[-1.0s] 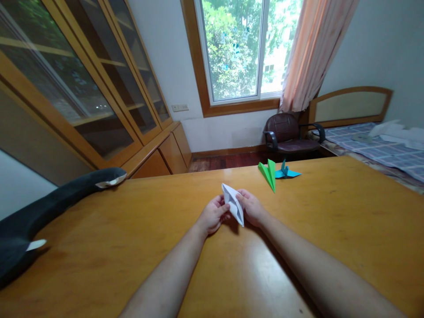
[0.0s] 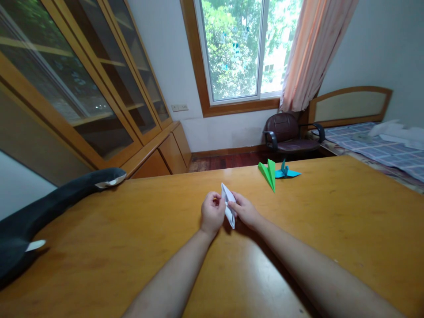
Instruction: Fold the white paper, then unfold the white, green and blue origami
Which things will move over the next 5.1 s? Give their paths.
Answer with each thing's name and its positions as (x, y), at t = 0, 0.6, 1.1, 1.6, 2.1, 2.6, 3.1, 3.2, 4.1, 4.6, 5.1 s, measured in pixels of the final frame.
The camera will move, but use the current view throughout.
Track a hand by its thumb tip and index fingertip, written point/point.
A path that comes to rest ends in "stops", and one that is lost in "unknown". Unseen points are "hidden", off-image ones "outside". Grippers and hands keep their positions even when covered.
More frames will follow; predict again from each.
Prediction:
white folded paper: (229, 206) (232, 206) (232, 208) (230, 211) (231, 211) (231, 212) (234, 206) (234, 206) (231, 205) (235, 198) (233, 201)
left hand: (224, 198)/(221, 200) (229, 198)/(231, 197) (230, 198)/(232, 198) (229, 198)/(228, 197) (225, 199)/(221, 196) (224, 199)/(223, 199) (232, 211)/(234, 206) (233, 211)/(234, 205) (233, 202)/(228, 197) (238, 208)/(235, 196) (238, 206)/(236, 199)
right hand: (226, 204)/(224, 197) (230, 204)/(226, 197) (228, 202)/(226, 199) (227, 207)/(224, 203) (229, 208)/(224, 203) (229, 211)/(223, 205) (230, 203)/(226, 197) (230, 203)/(226, 197) (230, 200)/(226, 197) (233, 197)/(231, 195) (231, 198)/(230, 196)

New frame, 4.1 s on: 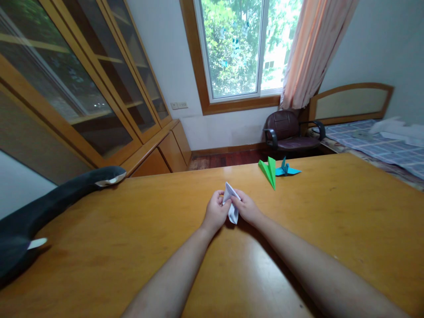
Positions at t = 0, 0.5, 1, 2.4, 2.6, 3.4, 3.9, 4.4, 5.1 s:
white folded paper: (231, 203) (235, 196) (233, 198) (235, 194) (235, 194) (232, 202) (229, 201) (226, 201) (226, 196)
left hand: (233, 200)/(228, 195) (238, 206)/(235, 194) (238, 204)/(236, 197) (233, 206)/(233, 202) (235, 207)/(234, 204) (228, 198)/(230, 196) (232, 205)/(230, 200) (231, 204)/(228, 197) (218, 191)/(224, 199)
right hand: (230, 198)/(226, 195) (233, 194)/(231, 192) (232, 196)/(230, 194) (233, 196)/(236, 193) (233, 197)/(235, 194) (229, 202)/(227, 196) (230, 205)/(223, 198) (233, 204)/(228, 189) (235, 201)/(229, 198)

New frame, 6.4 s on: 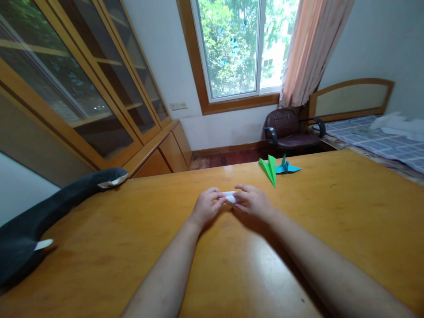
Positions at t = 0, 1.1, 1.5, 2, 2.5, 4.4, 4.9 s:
white folded paper: (229, 196) (228, 198) (230, 198) (231, 198) (231, 185) (232, 201) (235, 205)
left hand: (226, 199)/(228, 200) (231, 204)/(230, 205) (231, 203)/(231, 203) (229, 202)/(230, 205) (228, 194)/(220, 184) (238, 203)/(235, 191) (229, 193)/(229, 187)
right hand: (235, 204)/(233, 198) (232, 203)/(233, 201) (232, 202)/(233, 201) (235, 201)/(236, 205) (236, 193)/(229, 191) (231, 195)/(228, 186) (230, 197)/(222, 196)

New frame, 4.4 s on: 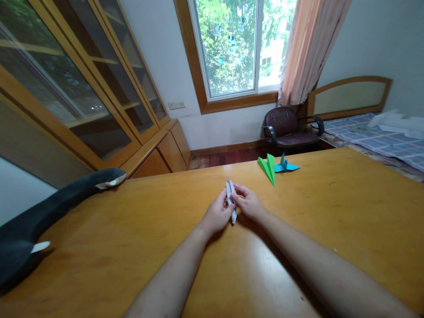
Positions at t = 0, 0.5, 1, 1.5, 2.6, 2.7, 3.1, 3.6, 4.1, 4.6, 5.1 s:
white folded paper: (231, 201) (234, 205) (233, 205) (225, 194) (229, 200) (229, 200) (229, 199) (229, 201) (230, 206) stops
left hand: (237, 202)/(234, 190) (227, 193)/(228, 186) (229, 194)/(230, 190) (220, 191)/(219, 192) (224, 204)/(225, 202) (225, 204)/(225, 202) (226, 203)/(225, 206) (227, 200)/(227, 205) (226, 201)/(225, 200) (225, 202)/(223, 202) (224, 203)/(223, 205)
right hand: (230, 195)/(227, 185) (229, 196)/(221, 195) (228, 196)/(223, 187) (230, 202)/(228, 194) (238, 202)/(232, 203) (238, 202)/(232, 203) (236, 201)/(235, 205) (238, 201)/(236, 202) (236, 200)/(235, 203) (238, 200)/(236, 202) (237, 204)/(234, 204)

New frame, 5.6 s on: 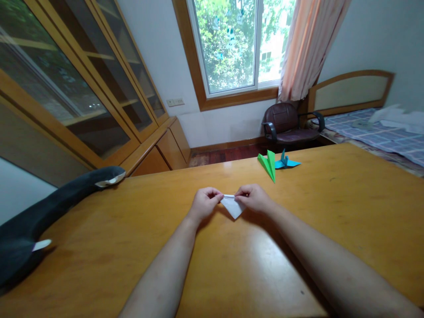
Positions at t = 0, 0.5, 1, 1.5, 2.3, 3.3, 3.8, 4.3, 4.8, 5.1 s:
white folded paper: (231, 205) (231, 205) (230, 201) (229, 200) (232, 195) (232, 195) (230, 195) (229, 197) (233, 185) (233, 186)
left hand: (224, 196)/(222, 198) (221, 190)/(219, 191) (223, 195)/(220, 194) (225, 201)/(226, 201) (228, 200)/(227, 200) (229, 198)/(229, 202) (224, 197)/(222, 197) (230, 201)/(231, 193) (235, 193)/(239, 187) (237, 196)/(229, 181)
right hand: (237, 199)/(234, 201) (237, 199)/(234, 201) (237, 197)/(233, 194) (237, 199)/(234, 199) (239, 195)/(238, 199) (240, 193)/(237, 198) (237, 193)/(234, 196) (238, 195)/(233, 197) (231, 190)/(230, 187) (233, 191)/(229, 187)

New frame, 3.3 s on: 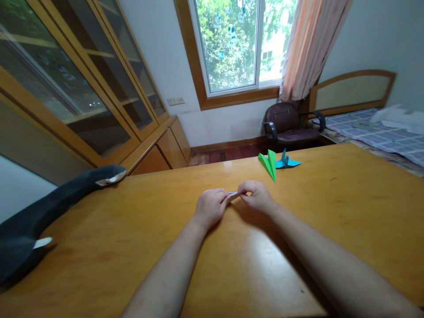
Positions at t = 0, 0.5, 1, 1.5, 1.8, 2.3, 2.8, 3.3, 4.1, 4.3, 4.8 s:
white folded paper: (233, 194) (231, 195) (229, 197) (233, 184) (234, 186) (232, 193) (235, 198) (233, 194) stops
left hand: (230, 198)/(230, 202) (225, 197)/(222, 197) (231, 200)/(232, 192) (236, 193)/(240, 186) (238, 196)/(230, 181) (237, 199)/(232, 182) (231, 192)/(233, 186) (235, 205)/(232, 194) (232, 199)/(230, 194) (230, 193)/(229, 194) (226, 189)/(227, 193)
right hand: (240, 193)/(238, 198) (238, 193)/(235, 196) (239, 194)/(234, 196) (232, 190)/(231, 187) (234, 190)/(230, 186) (234, 194)/(228, 184) (236, 193)/(231, 189) (241, 202)/(242, 197) (237, 197)/(238, 194) (238, 192)/(238, 192) (238, 188)/(241, 192)

